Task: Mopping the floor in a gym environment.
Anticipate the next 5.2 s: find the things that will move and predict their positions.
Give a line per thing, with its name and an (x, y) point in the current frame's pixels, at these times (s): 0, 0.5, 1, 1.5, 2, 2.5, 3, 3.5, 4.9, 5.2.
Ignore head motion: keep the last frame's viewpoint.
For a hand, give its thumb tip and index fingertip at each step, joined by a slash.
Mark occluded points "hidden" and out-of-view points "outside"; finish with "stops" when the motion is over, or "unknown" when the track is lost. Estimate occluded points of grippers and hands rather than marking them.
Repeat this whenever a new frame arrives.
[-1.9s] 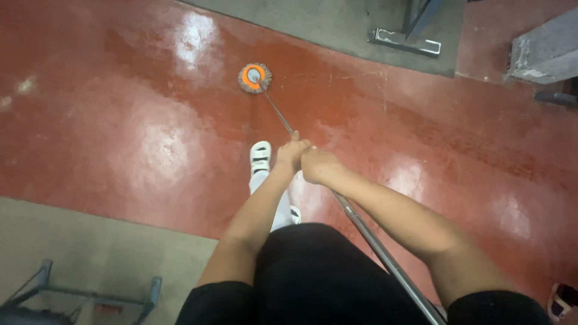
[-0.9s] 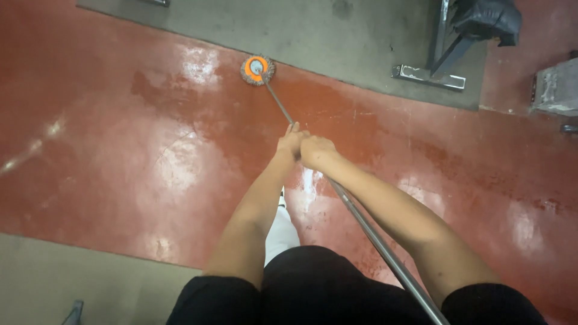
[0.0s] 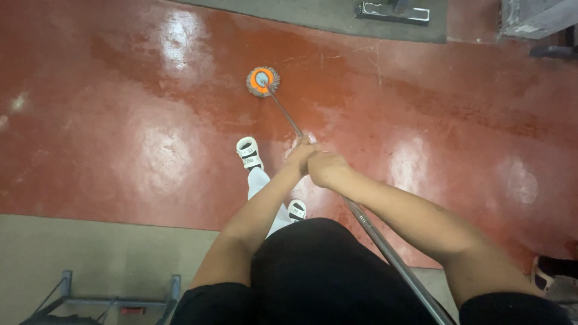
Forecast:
spin mop with round orange head and metal handle: (263, 81) (241, 11) outside (252, 46) (297, 105) (295, 49) outside outside (382, 18) (437, 34)
left hand: (321, 157)/(320, 153) (295, 94)/(294, 95) (283, 74)/(282, 69) (297, 134)/(296, 129) (328, 178)/(327, 171) (326, 129)/(326, 122) (316, 84)/(314, 86) (291, 66)/(291, 68) (399, 86)/(404, 93) (440, 107)/(443, 107)
right hand: (322, 172)/(321, 168) (287, 99)/(290, 95) (272, 70)/(275, 70) (294, 138)/(296, 137) (325, 202)/(326, 198) (319, 140)/(321, 140) (312, 84)/(312, 86) (280, 78)/(283, 75) (422, 94)/(419, 94) (455, 115)/(457, 112)

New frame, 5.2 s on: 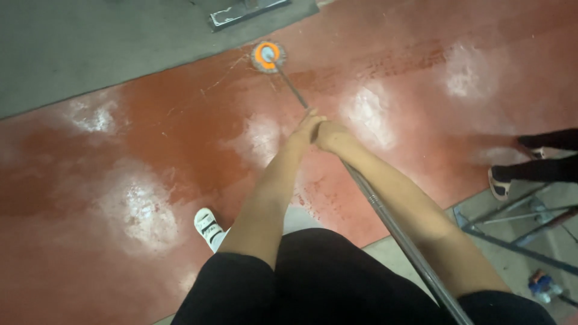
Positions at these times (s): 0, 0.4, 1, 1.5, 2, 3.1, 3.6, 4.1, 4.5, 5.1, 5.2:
spin mop with round orange head and metal handle: (269, 57) (266, 59) (112, 95) outside outside outside outside outside outside outside outside
left hand: (320, 113)/(323, 113) (309, 129)/(310, 128) (205, 145)/(202, 137) (89, 144)/(89, 134) (3, 160)/(12, 154) outside outside outside outside outside outside
right hand: (319, 143)/(322, 134) (305, 145)/(308, 142) (190, 158)/(192, 153) (52, 168)/(57, 160) outside outside outside outside outside outside outside

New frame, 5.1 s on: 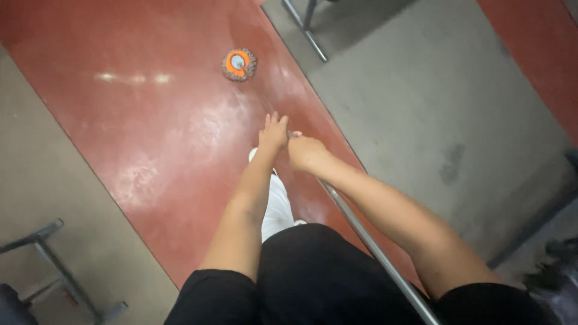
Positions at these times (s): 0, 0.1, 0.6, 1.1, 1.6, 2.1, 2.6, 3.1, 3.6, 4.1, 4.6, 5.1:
spin mop with round orange head and metal handle: (239, 65) (228, 42) outside outside outside outside outside (332, 36) (405, 71) (449, 107) (457, 141) (493, 203)
left hand: (295, 133)/(288, 121) (285, 116)/(281, 100) (268, 64)/(268, 58) outside outside (288, 13)/(288, 14) (332, 64)/(332, 64) (370, 135)/(367, 135) (417, 177)/(412, 176) (441, 204)/(445, 197) (461, 247)/(458, 238) (513, 309)/(490, 299)
right hand: (298, 158)/(298, 153) (287, 135)/(287, 129) (256, 60)/(260, 58) outside outside outside (326, 42)/(326, 42) (365, 136)/(369, 137) (410, 196)/(408, 195) (446, 238)/(439, 232) (490, 295)/(484, 284) outside

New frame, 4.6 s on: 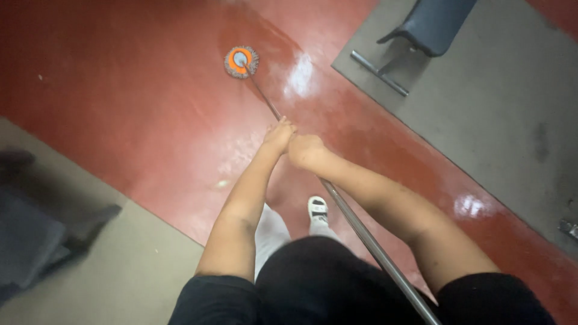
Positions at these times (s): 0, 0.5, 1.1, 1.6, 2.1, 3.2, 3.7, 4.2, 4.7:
spin mop with round orange head and metal handle: (241, 62) (260, 89) (250, 94) (233, 96) (198, 69) (176, 89) (113, 38) (76, 5) (81, 14)
left hand: (295, 139)/(295, 134) (320, 158)/(312, 161) (297, 161)/(298, 158) (290, 157)/(291, 152) (264, 127)/(260, 123) (266, 128)/(263, 121) (204, 91)/(200, 82) (179, 71)/(178, 67) (191, 86)/(188, 79)
right hand: (296, 153)/(297, 150) (318, 181)/(315, 169) (300, 175)/(299, 162) (290, 179)/(287, 163) (267, 148)/(263, 140) (269, 140)/(264, 136) (208, 112)/(197, 118) (172, 83)/(160, 79) (158, 84)/(152, 81)

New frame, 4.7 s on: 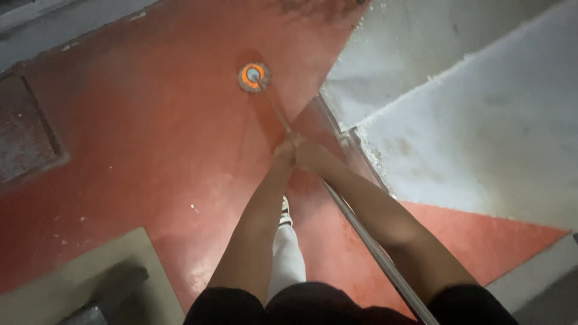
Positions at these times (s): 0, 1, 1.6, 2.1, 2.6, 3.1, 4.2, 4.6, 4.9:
spin mop with round orange head and metal handle: (254, 78) (271, 178) (260, 149) (242, 102) (237, 74) (230, 96) (226, 159) (208, 121) (209, 92)
left hand: (301, 148)/(302, 141) (326, 238)/(314, 242) (294, 209)/(304, 200) (291, 129)/(293, 133) (271, 135)/(275, 139) (268, 154)/(271, 158) (278, 215)/(278, 219) (262, 176)/(260, 180) (262, 147)/(255, 141)
right hand: (284, 152)/(280, 146) (333, 293)/(328, 269) (301, 260)/(305, 260) (277, 198)/(279, 196) (272, 166)/(274, 157) (273, 177)/(274, 172) (284, 237)/(285, 230) (266, 203)/(267, 200) (258, 177)/(259, 175)

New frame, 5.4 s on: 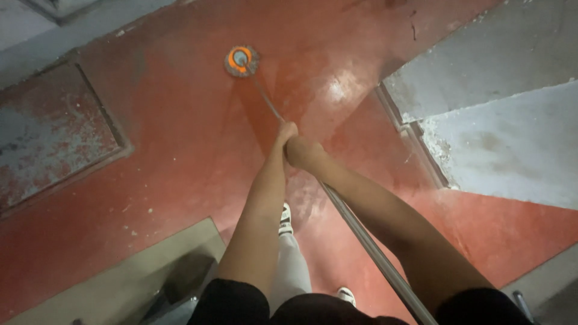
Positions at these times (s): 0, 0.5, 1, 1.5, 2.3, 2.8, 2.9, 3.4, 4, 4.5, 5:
spin mop with round orange head and metal handle: (241, 61) (241, 91) (253, 149) (242, 126) (216, 69) (222, 91) (226, 102) (254, 150) (244, 143) (214, 106) (211, 114)
left hand: (292, 128)/(278, 115) (293, 151)/(280, 139) (311, 196)/(300, 186) (303, 181)/(299, 177) (278, 130)/(265, 121) (283, 145)/(275, 135) (288, 150)/(284, 144) (314, 201)/(315, 209) (256, 196)/(260, 208) (237, 159)/(243, 175) (253, 155)/(260, 169)
right hand: (294, 156)/(293, 154) (297, 179)/(298, 178) (315, 231)/(315, 228) (304, 209)/(307, 207) (272, 157)/(276, 158) (282, 179)/(285, 179) (286, 189)/(289, 188) (315, 229)/(318, 227) (296, 218)/(301, 217) (257, 185)/(261, 185) (257, 201)/(259, 200)

